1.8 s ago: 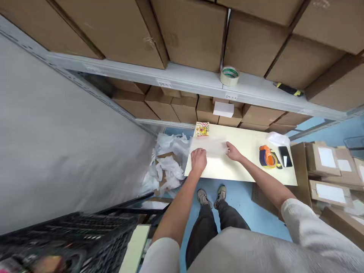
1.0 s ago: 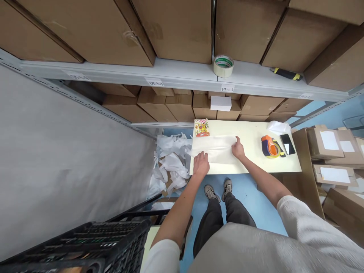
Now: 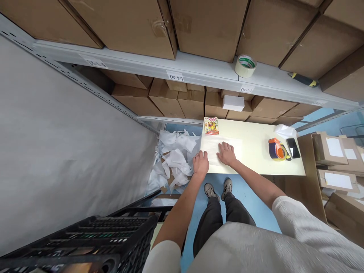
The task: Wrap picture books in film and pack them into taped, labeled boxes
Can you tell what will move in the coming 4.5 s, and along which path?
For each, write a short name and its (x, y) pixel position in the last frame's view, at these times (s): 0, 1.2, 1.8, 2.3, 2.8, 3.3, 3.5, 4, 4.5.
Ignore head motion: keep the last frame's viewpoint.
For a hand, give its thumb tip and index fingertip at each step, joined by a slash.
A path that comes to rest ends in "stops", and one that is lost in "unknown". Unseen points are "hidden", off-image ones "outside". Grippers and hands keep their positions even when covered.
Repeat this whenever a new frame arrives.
colorful picture book: (211, 126) (211, 126) (211, 126) (211, 126) (210, 127) (218, 124) (235, 134) (234, 148) (236, 149)
translucent wrapping film sheet: (220, 151) (225, 151) (225, 151) (225, 151) (225, 151) (225, 151) (225, 151) (225, 151) (229, 151)
left hand: (206, 159)/(206, 153) (223, 159)/(219, 147) (215, 152)/(216, 145) (213, 157)/(216, 148) (213, 157)/(216, 149) (213, 157)/(216, 148) (213, 157)/(216, 148) (223, 157)/(226, 148) (230, 158)/(233, 152)
right hand: (217, 153)/(219, 144) (234, 155)/(237, 144) (226, 139)/(225, 136) (214, 133)/(218, 134) (213, 134)/(216, 133) (225, 130)/(225, 131) (241, 140)/(241, 142) (239, 156)/(239, 155) (247, 154)/(250, 151)

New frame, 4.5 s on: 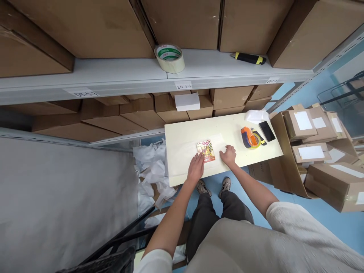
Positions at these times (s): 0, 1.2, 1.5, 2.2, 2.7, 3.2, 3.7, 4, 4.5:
colorful picture book: (205, 151) (204, 149) (205, 150) (212, 150) (204, 151) (213, 148) (216, 148) stops
translucent wrapping film sheet: (199, 155) (191, 157) (191, 157) (194, 155) (190, 154) (195, 153) (199, 151) (199, 150) (203, 149)
left hand: (202, 162)/(205, 155) (200, 160)/(206, 150) (200, 160)/(205, 150) (214, 150)/(215, 148) (197, 157)/(200, 155) (208, 158)/(207, 151) (209, 157)/(210, 151) (212, 158)/(213, 152) (215, 161)/(215, 153)
right hand: (222, 151)/(225, 147) (205, 163)/(202, 165) (216, 153)/(214, 149) (217, 147)/(217, 148) (214, 153)/(212, 150) (221, 150)/(220, 147) (239, 145)/(237, 142) (262, 141)/(259, 137) (260, 141)/(259, 138)

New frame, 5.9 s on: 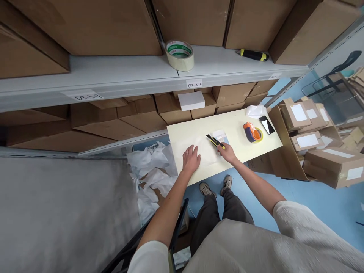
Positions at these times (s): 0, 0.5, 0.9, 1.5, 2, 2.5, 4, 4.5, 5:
translucent wrapping film sheet: (204, 149) (204, 149) (204, 149) (202, 150) (204, 151) (204, 151) (216, 145) stops
black and yellow utility knife: (216, 143) (202, 143) (201, 146) (205, 155) (208, 162) (211, 170) (245, 138) (259, 64) (247, 62)
left hand: (198, 155)/(197, 147) (197, 151)/(196, 141) (197, 152)/(196, 140) (197, 154)/(196, 141) (199, 158)/(198, 150) (201, 166)/(198, 150) (199, 166)/(197, 149) stops
right hand: (218, 145)/(217, 147) (205, 148)/(206, 146) (203, 152)/(205, 150) (207, 161)/(209, 159) (211, 169)/(213, 167) (214, 177)/(215, 175) (245, 146)/(240, 139) (262, 70)/(257, 64) (255, 69)/(246, 64)

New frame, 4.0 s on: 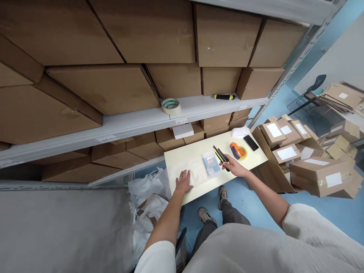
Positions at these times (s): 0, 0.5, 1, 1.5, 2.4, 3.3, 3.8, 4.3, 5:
translucent film offcut: (181, 177) (181, 177) (181, 177) (181, 177) (178, 176) (163, 191) (136, 221) (135, 224) (130, 243)
black and yellow utility knife: (221, 157) (224, 104) (219, 102) (223, 101) stops
left hand: (192, 186)/(190, 171) (190, 186)/(188, 170) (190, 186)/(188, 170) (192, 186)/(189, 170) (189, 175)/(185, 165) (165, 190)/(169, 184) (139, 219)/(142, 214) (143, 218)/(144, 212) (174, 186)/(176, 180)
right hand: (222, 163)/(219, 158) (228, 107)/(225, 103) (226, 105)/(220, 102) (212, 142)/(204, 140) (199, 171)/(196, 162) (200, 170)/(196, 161) (197, 174)/(193, 166) (202, 173)/(199, 167) (210, 169)/(208, 162)

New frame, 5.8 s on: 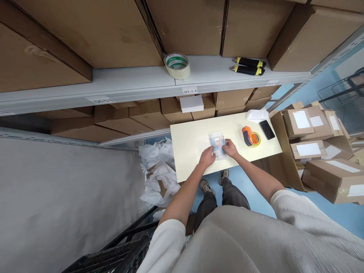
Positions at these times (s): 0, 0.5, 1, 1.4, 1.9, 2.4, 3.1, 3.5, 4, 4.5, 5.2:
colorful picture book: (218, 146) (208, 147) (201, 150) (196, 149) (178, 137) (178, 138) (184, 137) stops
translucent wrapping film sheet: (215, 146) (207, 148) (201, 150) (196, 149) (178, 137) (178, 138) (184, 137) stops
left hand: (214, 153)/(215, 146) (193, 150)/(195, 147) (194, 155)/(194, 151) (191, 154)/(191, 150) (182, 153)/(181, 146) (183, 156)/(182, 147) (196, 160)/(197, 152) (204, 164)/(203, 155) (202, 209)/(197, 201) outside outside
right hand: (224, 146)/(224, 140) (217, 144)/(215, 141) (210, 150)/(209, 148) (204, 149)/(204, 147) (188, 138)/(187, 136) (189, 139)/(189, 137) (220, 152)/(218, 151) (230, 154)/(227, 152) (209, 181)/(207, 181) outside outside

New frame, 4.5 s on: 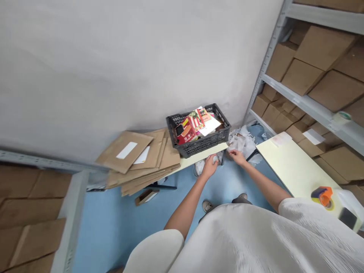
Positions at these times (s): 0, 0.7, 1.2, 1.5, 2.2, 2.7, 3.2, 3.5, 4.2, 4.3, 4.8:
flattened cardboard box with white label: (125, 151) (125, 151) (127, 153) (131, 154) (143, 150) (169, 143) (223, 156) (254, 172) (281, 168) (284, 167) (297, 161)
left hand: (216, 161)/(218, 155) (150, 167)/(150, 160) (124, 168)/(127, 161) (114, 166)/(119, 159) (105, 158)/(106, 151) (124, 145)/(116, 138) (202, 151)/(198, 140) (242, 160)/(240, 149) (276, 153)/(277, 141) (278, 152)/(279, 140) (290, 147)/(292, 140)
right hand: (230, 154)/(228, 154) (163, 160)/(162, 161) (143, 158)/(144, 158) unknown

